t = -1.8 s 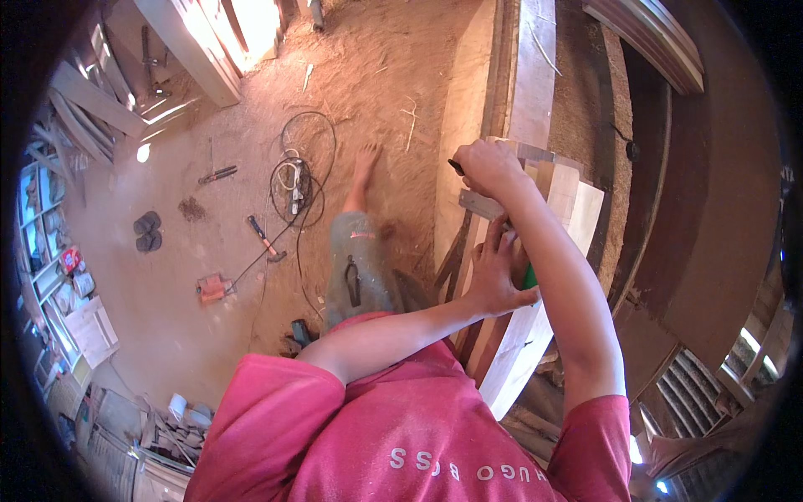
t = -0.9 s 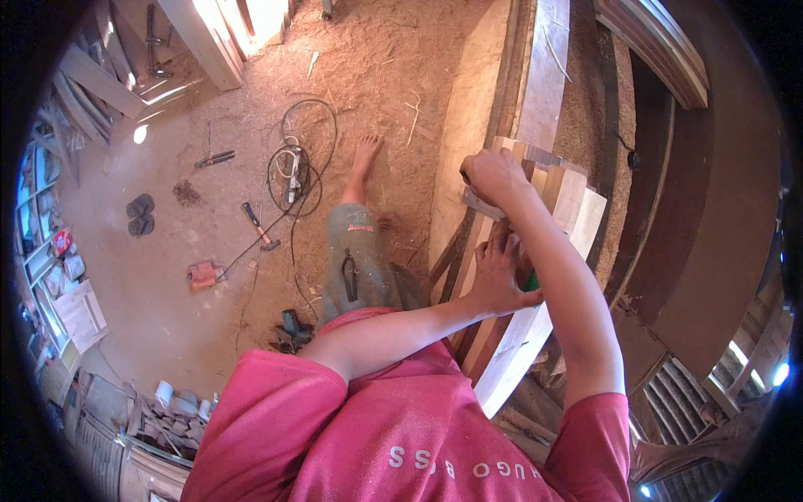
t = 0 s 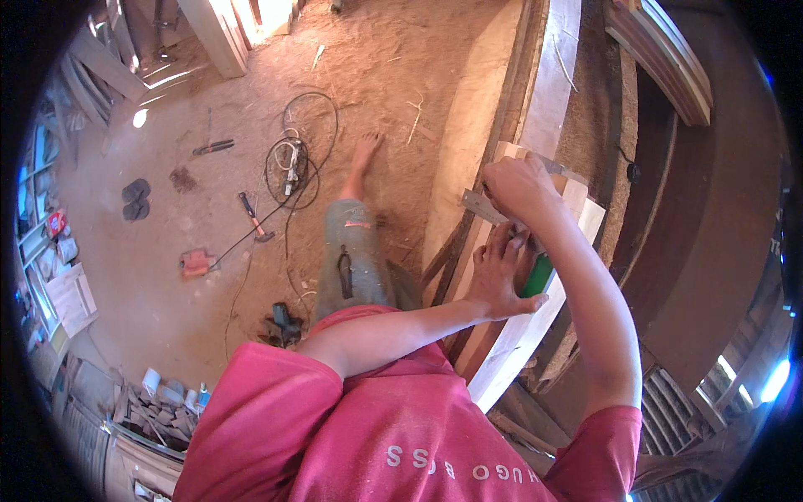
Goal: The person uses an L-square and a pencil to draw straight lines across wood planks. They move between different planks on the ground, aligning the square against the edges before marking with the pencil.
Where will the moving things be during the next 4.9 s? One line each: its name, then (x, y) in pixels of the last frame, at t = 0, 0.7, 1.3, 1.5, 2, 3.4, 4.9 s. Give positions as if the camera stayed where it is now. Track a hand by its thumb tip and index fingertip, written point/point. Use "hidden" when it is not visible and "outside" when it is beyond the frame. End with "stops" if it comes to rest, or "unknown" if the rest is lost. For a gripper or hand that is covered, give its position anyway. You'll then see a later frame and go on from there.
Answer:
metal L-square with green handle: (502, 218) (510, 221) (499, 216) (507, 222) (512, 222) (523, 235) (528, 227)
black marking pen: (487, 192) (482, 180) (473, 187) (486, 193) (497, 190) (566, 291) (567, 282)
right hand: (496, 187)/(497, 189) (493, 182)/(492, 178) (477, 183)/(481, 185) (503, 192)/(503, 194) (508, 189)/(510, 191) (541, 289)/(544, 280) (546, 276)/(548, 269)

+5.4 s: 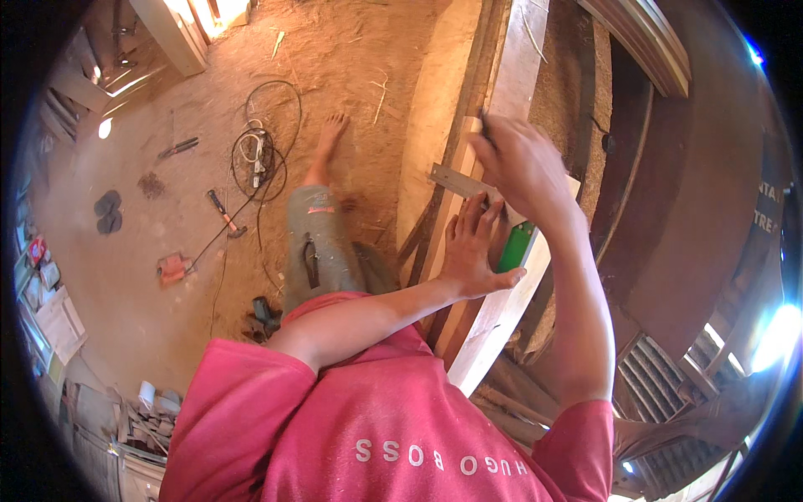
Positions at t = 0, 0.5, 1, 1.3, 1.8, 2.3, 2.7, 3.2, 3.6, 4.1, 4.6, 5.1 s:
metal L-square with green handle: (489, 195) (468, 187) (469, 189) (467, 188) (475, 188) (472, 186) (482, 191) (495, 198) (501, 200) (504, 186) stops
black marking pen: (484, 125) (425, 148) (430, 148) (430, 154) (481, 176) (433, 150) (449, 159) (560, 184) (566, 240) (557, 242) stops
right hand: (477, 140)/(497, 143) (432, 154)/(440, 148) (445, 155)/(448, 153) (437, 155)/(443, 153) (495, 175)/(501, 175) (438, 152)/(443, 148) (456, 162)/(465, 158) (559, 198)/(570, 198) (545, 238)/(550, 240) (527, 235)/(527, 229) stops

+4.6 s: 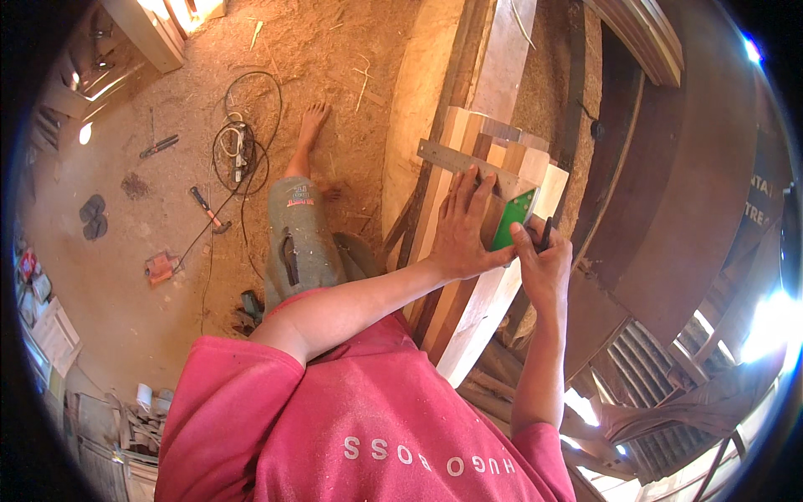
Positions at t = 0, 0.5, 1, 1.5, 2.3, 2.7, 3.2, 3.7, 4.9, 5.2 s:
metal L-square with green handle: (492, 174) (492, 174) (493, 173) (493, 173) (493, 175) (494, 175) (486, 172) (464, 162) (464, 162) (475, 166)
black marking pen: (546, 235) (546, 234) (546, 234) (545, 234) (545, 234) (545, 234) (521, 109) (418, 118) hidden hidden
right hand: (517, 225)/(516, 221) (518, 226)/(517, 221) (517, 226)/(517, 223) (516, 226)/(515, 227) (516, 225)/(517, 225) (513, 228)/(514, 228) (502, 109)/(511, 108) (419, 129)/(432, 118) (464, 142)/(475, 139) (451, 127)/(451, 127)

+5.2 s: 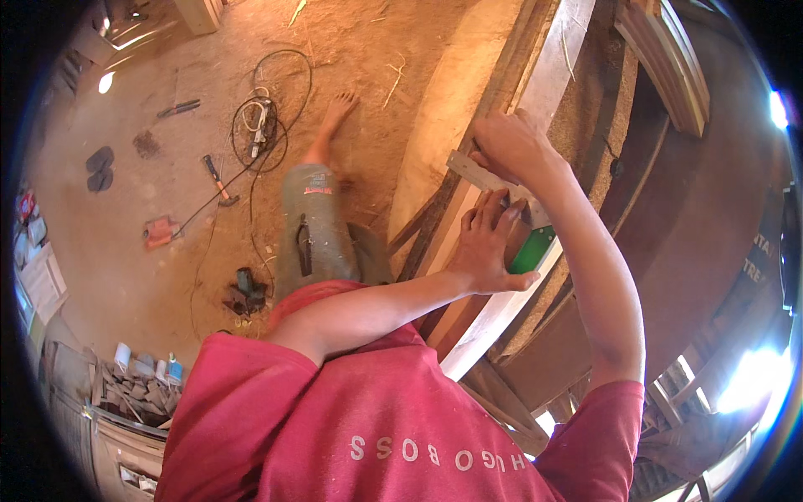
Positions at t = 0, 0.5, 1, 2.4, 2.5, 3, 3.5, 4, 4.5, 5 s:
metal L-square with green handle: (504, 188) (508, 190) (508, 189) (500, 224) (456, 222) (428, 171) (398, 120) (336, 129) (299, 166) (277, 194)
black marking pen: hidden (505, 161) (549, 195) (677, 346) (616, 346) (346, 319) (252, 275) (281, 307) (285, 320) (325, 343)
left hand: (528, 276)/(519, 198) (531, 276)/(519, 201) (530, 276)/(519, 203) (492, 288)/(488, 255) (441, 275)/(434, 244) (234, 150)/(226, 135) (382, 138)/(387, 112) (321, 137)/(335, 110) (289, 179)/(297, 145) (277, 224)/(264, 206)
right hand: (490, 147)/(490, 147) (507, 159)/(518, 162) (546, 186)/(557, 190) (671, 318)/(654, 334) (617, 326)/(610, 323) (339, 319)/(338, 314) (247, 261)/(245, 257) (279, 306)/(271, 299) (284, 321)/(279, 313) (327, 338)/(317, 334)

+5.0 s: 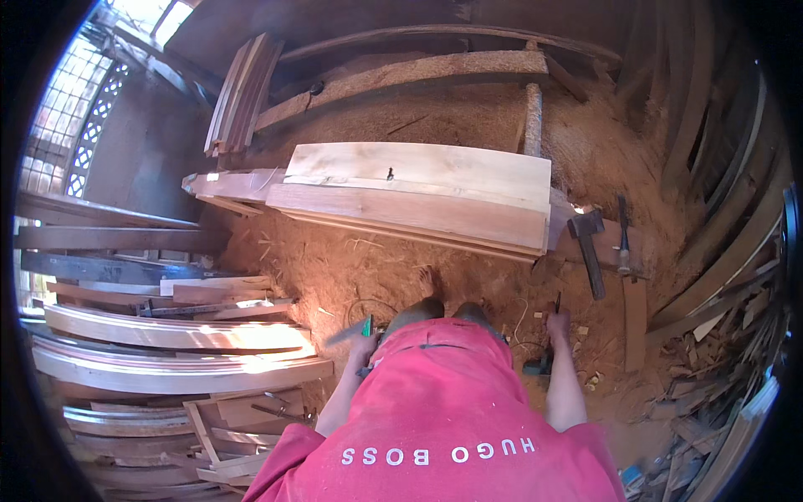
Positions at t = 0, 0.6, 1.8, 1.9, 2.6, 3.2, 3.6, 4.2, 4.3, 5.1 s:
metal L-square with green handle: (355, 330) (358, 172) (235, 170) (235, 166) (357, 172) (508, 223) (516, 220) stops
black marking pen: (557, 305) (543, 341) (393, 324) (388, 323) (358, 248) (500, 281) (511, 267) (505, 276) stops
narrow pinkish wood plank: (408, 211) (383, 218) (251, 152) (251, 151) (307, 132) stops
left hand: (378, 334)/(370, 340) (365, 233)/(352, 195) (262, 179)/(252, 177) (262, 173)/(253, 171) (331, 212)/(343, 195) (457, 264)/(487, 230) (468, 259)/(509, 234) stops
right hand: (546, 303)/(544, 312) (531, 338)/(536, 340) (385, 320)/(387, 331) (379, 321)/(381, 331) (351, 232)/(353, 238) (492, 264)/(491, 260) (504, 252)/(501, 245) (500, 256)/(498, 252) stops

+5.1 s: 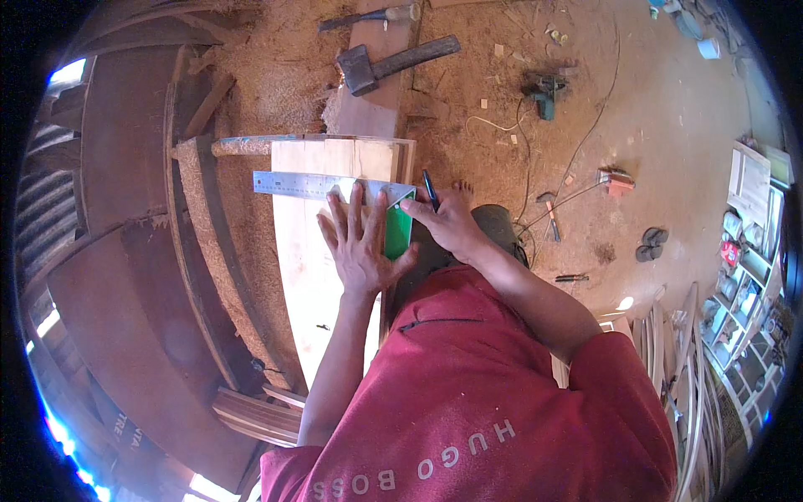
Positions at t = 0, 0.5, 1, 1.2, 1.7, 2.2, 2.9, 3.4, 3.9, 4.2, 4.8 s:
metal L-square with green handle: (351, 190) (352, 187) (349, 186) (349, 184) (332, 185) (330, 185) (347, 183) (349, 182) (345, 172) stops
black marking pen: (430, 191) (463, 172) (424, 109) (338, 133) (283, 156) (284, 158) (480, 165) (517, 187) (530, 192) (531, 190) (501, 153)
left hand: (417, 244)/(381, 192) (413, 242)/(380, 190) (413, 242)/(381, 190) (418, 241)/(383, 189) (423, 241)/(388, 192) (424, 241)/(389, 191) (418, 241)/(385, 188) (417, 238)/(385, 184) (414, 226)/(380, 176) stops
right hand: (404, 203)/(400, 204) (438, 173)/(430, 173) (401, 100)/(395, 107) (321, 145)/(317, 139) (276, 171)/(276, 162) (279, 171)/(280, 164) (466, 177)/(467, 167) (497, 180)/(520, 192) (515, 184)/(527, 198) (518, 181)/(527, 196) (483, 148)/(493, 161)

